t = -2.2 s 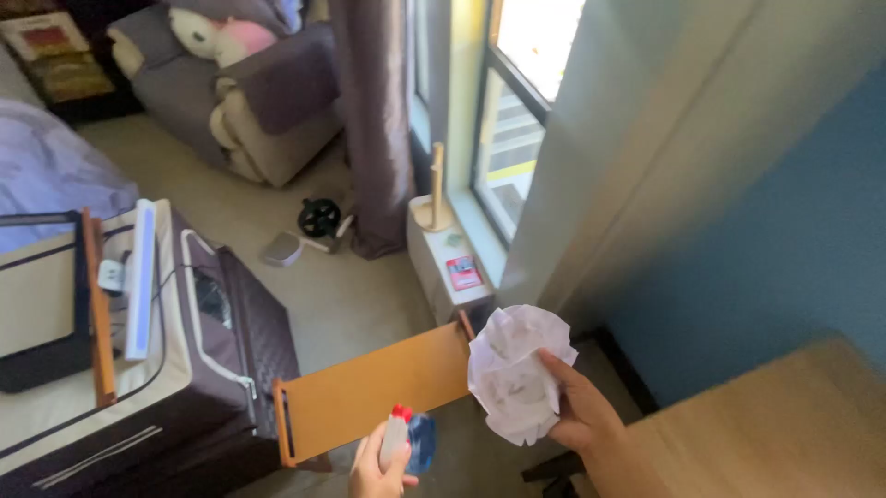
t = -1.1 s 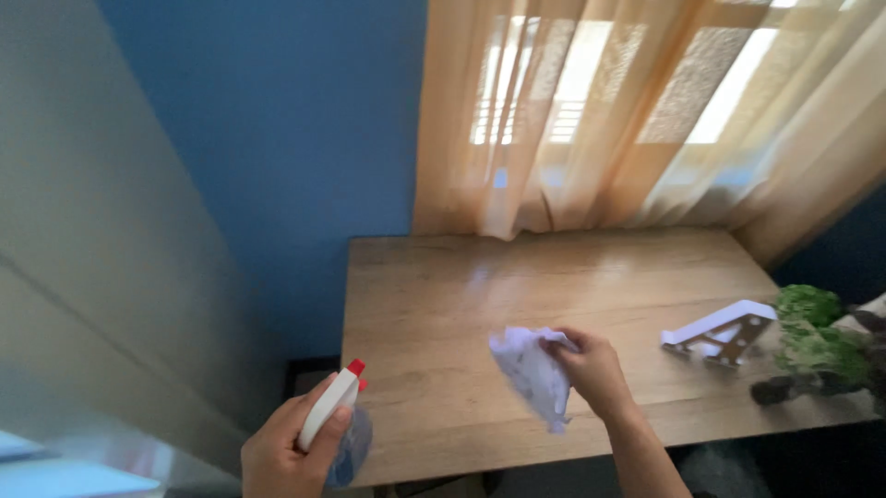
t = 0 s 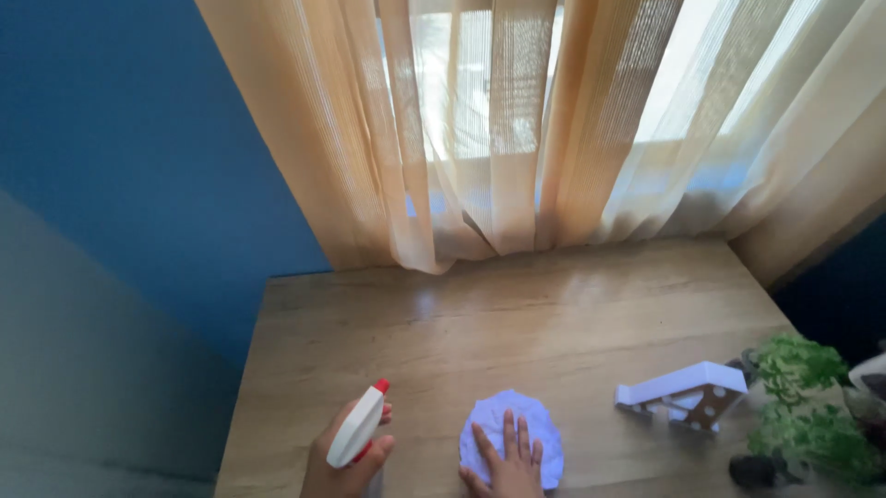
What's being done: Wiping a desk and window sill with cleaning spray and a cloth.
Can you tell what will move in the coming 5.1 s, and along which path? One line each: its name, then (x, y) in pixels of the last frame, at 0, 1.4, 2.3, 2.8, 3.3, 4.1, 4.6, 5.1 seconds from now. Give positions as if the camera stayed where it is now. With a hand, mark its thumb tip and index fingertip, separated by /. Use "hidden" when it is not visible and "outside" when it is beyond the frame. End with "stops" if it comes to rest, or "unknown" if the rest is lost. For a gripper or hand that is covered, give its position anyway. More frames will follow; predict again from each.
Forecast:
spray bottle with blue liquid: (357, 436) outside stops
lavender cleaning cloth: (511, 437) outside stops
wooden desk: (505, 373) (505, 373) (475, 351) (465, 353) (472, 359) (471, 353) (472, 352) (476, 282)
left hand: (387, 442)/(376, 399) outside (287, 490)/(295, 481) (287, 486)/(289, 475) (290, 476)/(305, 469) (285, 478)/(292, 470) unknown
right hand: (464, 476)/(477, 426) outside (634, 457)/(625, 448) (622, 451)/(612, 442) (623, 459)/(614, 451) (619, 458)/(611, 450) (627, 458)/(618, 450) (589, 376)/(591, 363)

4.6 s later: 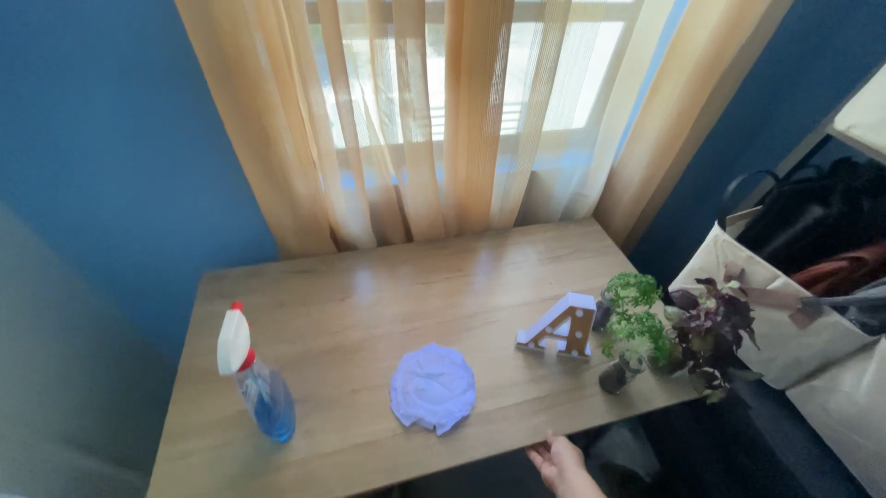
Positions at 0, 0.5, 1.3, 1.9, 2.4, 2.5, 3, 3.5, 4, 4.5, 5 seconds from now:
wooden desk: (415, 360) (415, 292) stops
sheer orange curtain panel: (325, 125) (325, 125) (325, 125) (333, 71) (301, 79) (288, 84) (317, 105) stops
sheer orange curtain panel: (602, 118) (602, 118) (602, 118) (602, 118) (602, 118) (602, 118) (602, 118) (602, 118) (602, 118) (627, 74) (625, 78)
right hand: (548, 429)/(542, 426) (510, 355)/(511, 346) (461, 151)/(469, 147) (392, 177)/(421, 161) (374, 118)/(368, 118) (378, 140)/(371, 141) (411, 218)/(417, 213) (516, 195)/(513, 195) (628, 175)/(636, 173) (631, 178)/(639, 185) (682, 99)/(673, 99)

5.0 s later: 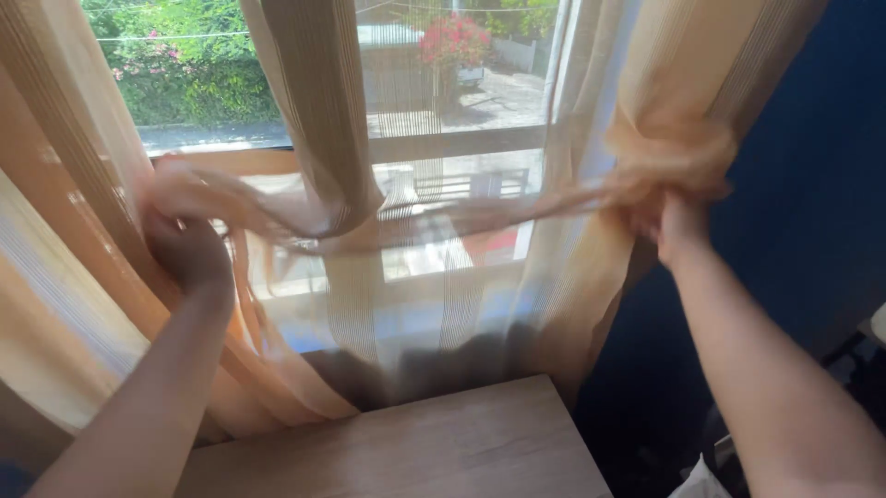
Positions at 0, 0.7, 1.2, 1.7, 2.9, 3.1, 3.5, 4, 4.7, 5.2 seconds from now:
sheer orange curtain panel: (90, 263) (46, 235) outside outside outside hidden outside hidden outside outside
sheer orange curtain panel: (505, 208) (520, 180) (474, 174) hidden outside outside outside outside outside outside
left hand: (201, 210)/(196, 202) (299, 331)/(246, 288) (136, 387)/(132, 338) outside outside outside outside unknown
right hand: (657, 187)/(647, 185) (467, 343)/(473, 356) (394, 333)/(382, 302) unknown

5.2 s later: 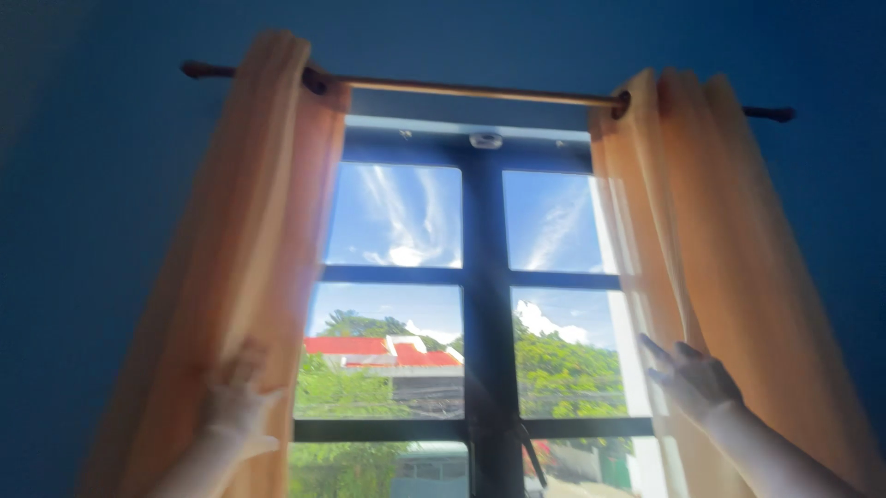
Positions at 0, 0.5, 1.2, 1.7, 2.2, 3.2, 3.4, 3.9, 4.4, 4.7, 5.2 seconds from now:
sheer orange curtain panel: (228, 277) (197, 336) outside stops
sheer orange curtain panel: (727, 277) (774, 334) outside stops
black-framed casement window panel: (385, 332) (385, 332) (385, 332) (367, 402) (358, 398) (368, 481) (367, 474) (370, 478) (347, 466) (345, 456) (339, 464)
black-framed casement window panel: (574, 332) (574, 332) (601, 409) (601, 404) (595, 402) (603, 475) (598, 470) (582, 471) (592, 462) (590, 457) (610, 467)
left hand: (274, 444)/(279, 390) outside outside/(438, 485) (485, 434)/(457, 424) (464, 436)/(450, 421) outside outside outside outside outside outside
right hand: (694, 369)/(656, 360) (808, 424)/(807, 404) (529, 441)/(550, 414) (555, 409)/(525, 387) (561, 405)/(549, 391) outside outside outside outside outside/(572, 497) outside

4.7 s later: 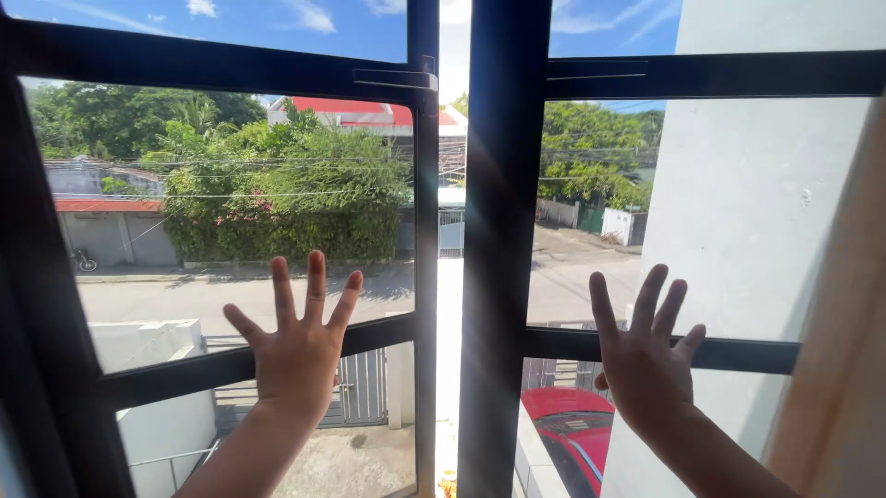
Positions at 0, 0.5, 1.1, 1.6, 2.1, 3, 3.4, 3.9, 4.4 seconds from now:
black-framed casement window panel: (242, 221) (255, 226) (264, 234) (261, 238) (268, 235) (277, 278) (274, 280) (273, 317) (245, 382)
black-framed casement window panel: (685, 228) (672, 242) (676, 262) (658, 260) (651, 264) (620, 300) (628, 304) (658, 347) (673, 427)
left hand: (325, 347)/(362, 268) (275, 333)/(328, 274) (208, 351)/(292, 302) (275, 400)/(291, 301) (288, 382)/(304, 290) (305, 362)/(312, 274) (302, 362)/(313, 270) (323, 416)/(312, 331) outside
right hand: (595, 365)/(594, 268) (647, 335)/(616, 279) (671, 372)/(671, 300) (663, 366)/(660, 286) (677, 356)/(669, 281) (644, 355)/(647, 266) (647, 348)/(655, 260) (637, 386)/(650, 317) outside

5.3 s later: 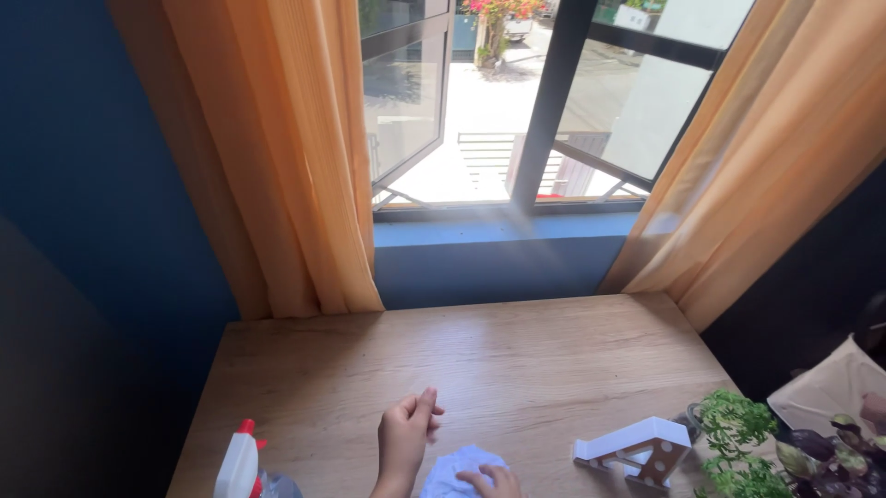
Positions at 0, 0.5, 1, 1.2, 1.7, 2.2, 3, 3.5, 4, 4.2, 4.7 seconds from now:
lavender cleaning cloth: (461, 473) (460, 437) (460, 400) (504, 329) (581, 232) (688, 199) (618, 243) (548, 244) (447, 242) (417, 243) (383, 236)
sheer orange curtain panel: (263, 159) (263, 159) (263, 159) (263, 159) (263, 159) (263, 159) (263, 159) (218, 159) (188, 174) (194, 180) (229, 150)
sheer orange curtain panel: (755, 166) (755, 166) (755, 166) (755, 166) (755, 166) (802, 153) (701, 217) (701, 217) (701, 217) (701, 217) hidden
left hand: (432, 400)/(435, 413) (434, 410)/(441, 407) (437, 384)/(442, 374) (440, 358)/(446, 350) (518, 271)/(521, 266) (509, 273)/(512, 270) (429, 230)/(436, 226) (366, 230)/(368, 222) (283, 247)/(259, 234) (271, 256)/(250, 245) (281, 264)/(262, 252)

